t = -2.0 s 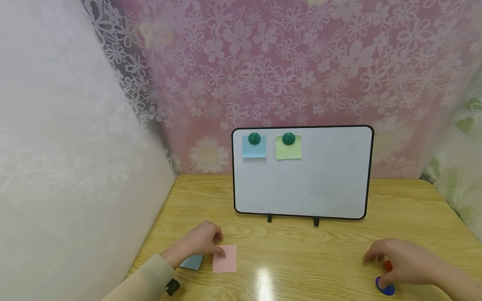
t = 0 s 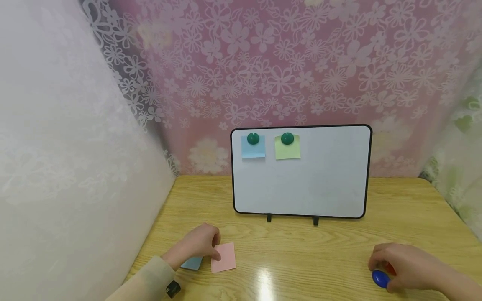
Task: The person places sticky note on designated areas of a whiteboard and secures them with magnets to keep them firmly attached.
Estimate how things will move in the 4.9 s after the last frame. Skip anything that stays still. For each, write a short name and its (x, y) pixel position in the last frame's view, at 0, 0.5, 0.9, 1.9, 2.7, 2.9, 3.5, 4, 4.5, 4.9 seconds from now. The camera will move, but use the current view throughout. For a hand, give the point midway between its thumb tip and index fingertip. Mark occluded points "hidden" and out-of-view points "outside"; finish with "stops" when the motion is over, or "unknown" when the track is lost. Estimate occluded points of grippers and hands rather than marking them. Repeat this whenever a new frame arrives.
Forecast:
pink sticky note: (223, 258) (222, 258) (222, 256) (226, 244) (229, 232) (229, 232) (233, 228) (234, 226) (232, 223) (238, 220)
blue round magnet: (381, 279) (381, 278) (379, 277) (369, 267) (360, 259) (358, 257) (349, 249) (344, 243) (339, 240) (336, 235)
left hand: (224, 252) (225, 249) (226, 248) (228, 237) (230, 228) (231, 226) (235, 221) (236, 219) (234, 216) (241, 213)
right hand: (383, 279) (382, 278) (380, 277) (369, 268) (360, 262) (357, 260) (349, 252) (344, 245) (341, 241) (338, 236)

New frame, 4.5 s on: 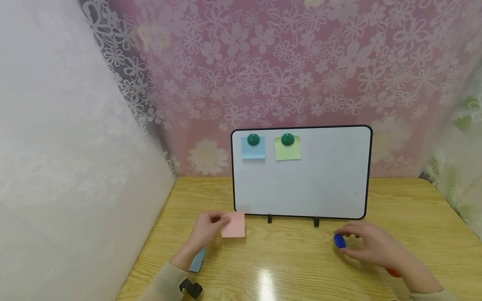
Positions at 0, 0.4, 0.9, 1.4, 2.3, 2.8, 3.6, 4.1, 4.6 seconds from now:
pink sticky note: (233, 224) (239, 222) (249, 220) (262, 219) (281, 213) (288, 208) (290, 200) (289, 194) (290, 190)
blue round magnet: (340, 242) (337, 236) (327, 232) (319, 225) (313, 216) (313, 210) (306, 199) (305, 193) (306, 192)
left hand: (235, 217) (241, 215) (251, 213) (265, 213) (283, 206) (289, 201) (291, 192) (290, 186) (291, 182)
right hand: (342, 242) (339, 237) (330, 232) (323, 226) (317, 217) (317, 210) (310, 200) (309, 195) (309, 193)

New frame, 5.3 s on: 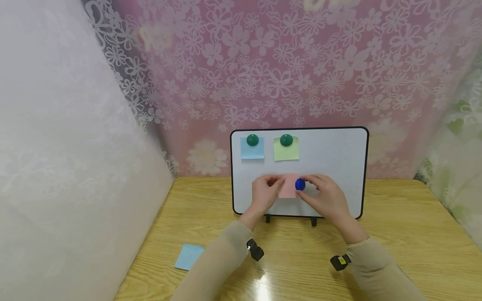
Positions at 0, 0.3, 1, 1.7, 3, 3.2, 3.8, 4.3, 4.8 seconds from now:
blue round magnet: (300, 184) (299, 181) (298, 179) (297, 178) (295, 174) (293, 174) stops
right hand: (304, 186) (303, 183) (303, 181) (302, 180) (299, 175) (298, 174) stops

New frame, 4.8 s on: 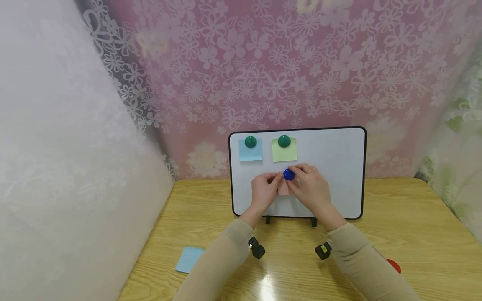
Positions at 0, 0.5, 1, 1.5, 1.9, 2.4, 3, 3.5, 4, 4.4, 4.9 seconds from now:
left hand: (287, 174) (287, 174) (288, 175) (288, 175) (288, 175) (285, 176) (277, 181) (270, 193) (261, 210) (253, 221) (236, 229)
right hand: (293, 175) (292, 174) (292, 175) (291, 174) (291, 174) (296, 178) (313, 188) (321, 199) (327, 211) (334, 223) (348, 240)

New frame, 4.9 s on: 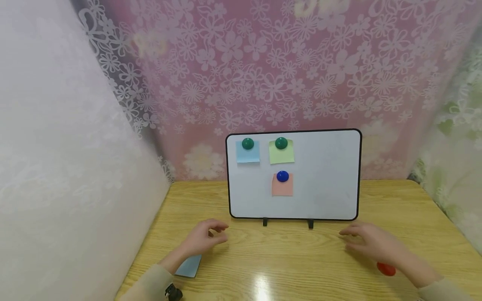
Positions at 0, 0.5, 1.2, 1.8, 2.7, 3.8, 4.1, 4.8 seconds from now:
left hand: (234, 231) (220, 239) (207, 247) (201, 253) (196, 260) stops
right hand: (344, 241) (358, 250) (376, 262) (389, 270) stops

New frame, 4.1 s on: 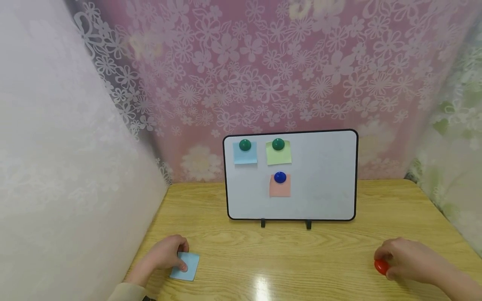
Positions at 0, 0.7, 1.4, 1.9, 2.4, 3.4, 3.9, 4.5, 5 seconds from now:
light blue sticky note: (185, 266) (186, 266) (185, 266) (185, 265) (187, 259) (194, 247) (200, 242) (207, 236) (221, 234)
red round magnet: (382, 267) (383, 267) (384, 267) (378, 262) (374, 259) (356, 251) (343, 245) (329, 237) (319, 235)
left hand: (192, 261) (192, 260) (191, 259) (192, 257) (196, 247) (198, 235) (202, 230) (210, 221) (223, 219)
right hand: (384, 268) (385, 267) (385, 267) (381, 264) (376, 261) (357, 253) (344, 246) (332, 238) (322, 236)

